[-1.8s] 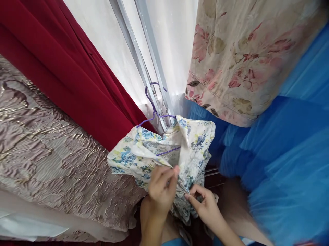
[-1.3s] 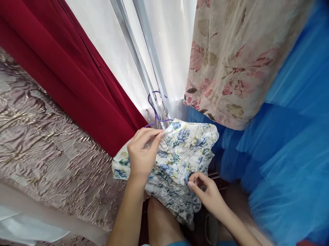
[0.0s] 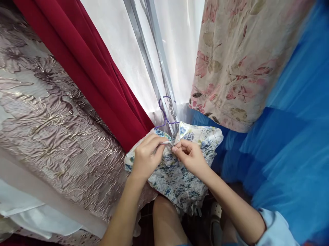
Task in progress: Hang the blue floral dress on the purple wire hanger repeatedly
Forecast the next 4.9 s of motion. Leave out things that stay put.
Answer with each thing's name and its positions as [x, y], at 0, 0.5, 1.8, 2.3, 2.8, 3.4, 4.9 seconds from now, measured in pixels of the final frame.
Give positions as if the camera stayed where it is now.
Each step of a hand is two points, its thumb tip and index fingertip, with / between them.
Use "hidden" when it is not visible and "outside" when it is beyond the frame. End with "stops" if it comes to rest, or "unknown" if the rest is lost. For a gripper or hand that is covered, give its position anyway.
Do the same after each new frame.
blue floral dress: [176, 169] [174, 168] [213, 197] [205, 168] [181, 168] [177, 168] [184, 202]
purple wire hanger: [167, 123] [167, 123] [167, 123] [167, 123] [167, 123] [167, 123] [181, 176]
left hand: [165, 144]/[171, 145] [130, 145]/[128, 143] [196, 200]/[196, 198] [200, 193]/[198, 198] [129, 170]/[135, 168] [124, 148]/[129, 147] [178, 170]/[179, 176]
right hand: [172, 147]/[176, 153] [185, 172]/[193, 180] [230, 171]/[232, 172] [205, 114]/[206, 118] [190, 129]/[191, 131] [191, 130]/[190, 132] [196, 229]/[199, 222]

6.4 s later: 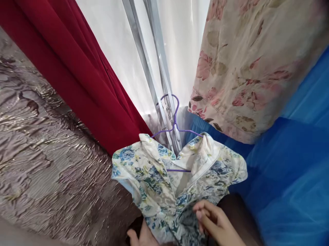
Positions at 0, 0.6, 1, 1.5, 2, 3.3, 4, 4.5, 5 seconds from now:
blue floral dress: [176, 188] [171, 182] [175, 176] [174, 168] [174, 172] [173, 174] [179, 182] [188, 180] [212, 164]
left hand: [148, 210]/[156, 197] [158, 219]/[155, 218] [175, 211]/[172, 206] [176, 214]/[173, 208] [185, 201]/[185, 194] [186, 207]/[189, 210] [149, 142]/[152, 142] [136, 176]/[138, 177] [207, 187]/[211, 190]
right hand: [195, 212]/[192, 215] [186, 197]/[190, 205] [186, 193]/[187, 196] [184, 171]/[187, 173] [186, 193]/[191, 199] [177, 154]/[177, 158] [177, 164]/[183, 169] [198, 203]/[204, 209] [211, 200]/[207, 199]

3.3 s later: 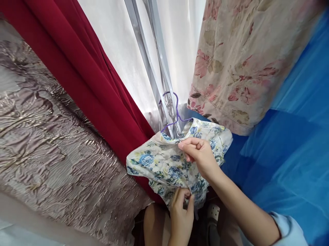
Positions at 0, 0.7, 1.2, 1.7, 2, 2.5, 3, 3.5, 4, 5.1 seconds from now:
blue floral dress: [176, 164] [181, 168] [190, 170] [211, 154] [211, 164] [230, 201] [204, 184] [189, 176] [181, 175] [173, 190]
left hand: [189, 194]/[191, 196] [154, 134]/[156, 134] [141, 168]/[143, 170] [206, 174]/[210, 177] [214, 182]/[218, 185] [209, 211]/[206, 216] [146, 181]/[149, 182] [138, 156]/[144, 155] [131, 158]/[134, 157] [112, 180]/[113, 178]
right hand: [179, 144]/[179, 148] [179, 154]/[184, 159] [199, 189]/[204, 195] [211, 188]/[207, 187] [214, 217]/[200, 204] [234, 205]/[231, 217] [236, 164]/[226, 158] [213, 153]/[209, 146] [208, 152]/[209, 154] [203, 157]/[210, 157]

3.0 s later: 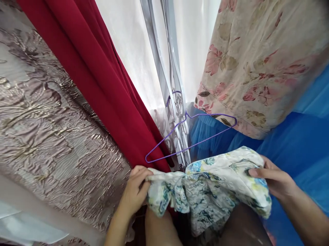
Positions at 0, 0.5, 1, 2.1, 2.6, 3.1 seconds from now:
blue floral dress: [211, 188] [194, 178] [186, 176] [178, 191] [182, 189] [181, 183]
left hand: [150, 179]/[153, 180] [142, 153]/[148, 152] [136, 155]/[139, 154] [117, 176]/[117, 173] [127, 160]/[129, 157] [124, 164]/[123, 159]
right hand: [248, 169]/[236, 162] [222, 156]/[217, 148] [215, 154]/[217, 156] [210, 159]/[218, 160] stops

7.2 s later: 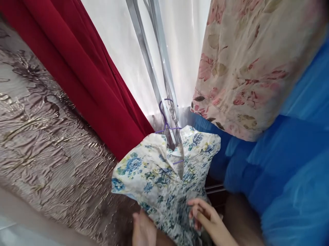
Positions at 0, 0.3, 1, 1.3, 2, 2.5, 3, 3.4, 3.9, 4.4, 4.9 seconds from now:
blue floral dress: [167, 178] [168, 174] [172, 171] [173, 170] [169, 172] [172, 175] [170, 174] [175, 182] [204, 187] [220, 232] [217, 183]
right hand: [192, 207]/[187, 206] [182, 185]/[184, 183] [189, 203]/[189, 206] [189, 214]/[191, 217] [171, 148]/[171, 154] [170, 151]/[169, 153] [175, 166]/[176, 168] [186, 195]/[185, 198] [198, 220]/[189, 200] [215, 225]/[229, 229] [226, 128]/[224, 132]

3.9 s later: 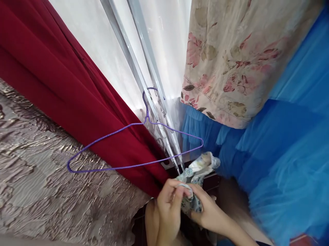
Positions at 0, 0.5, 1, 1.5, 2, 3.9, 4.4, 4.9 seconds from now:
blue floral dress: [196, 178] [214, 219] [209, 174] [179, 176] [168, 170] [184, 208] [162, 195] [162, 177]
purple wire hanger: [144, 140] [144, 140] [144, 140] [144, 140] [144, 140] [214, 134] [167, 123] [170, 119]
left hand: [180, 187]/[183, 191] [199, 213]/[202, 202] [191, 216]/[187, 219] [123, 202]/[128, 197] [102, 167]/[109, 164] unknown
right hand: [192, 210]/[183, 192] [209, 214]/[222, 216] [216, 118]/[215, 121] [186, 130]/[187, 129] [187, 133]/[191, 131] [195, 157]/[192, 166] [134, 130]/[142, 142] [189, 176]/[187, 168]

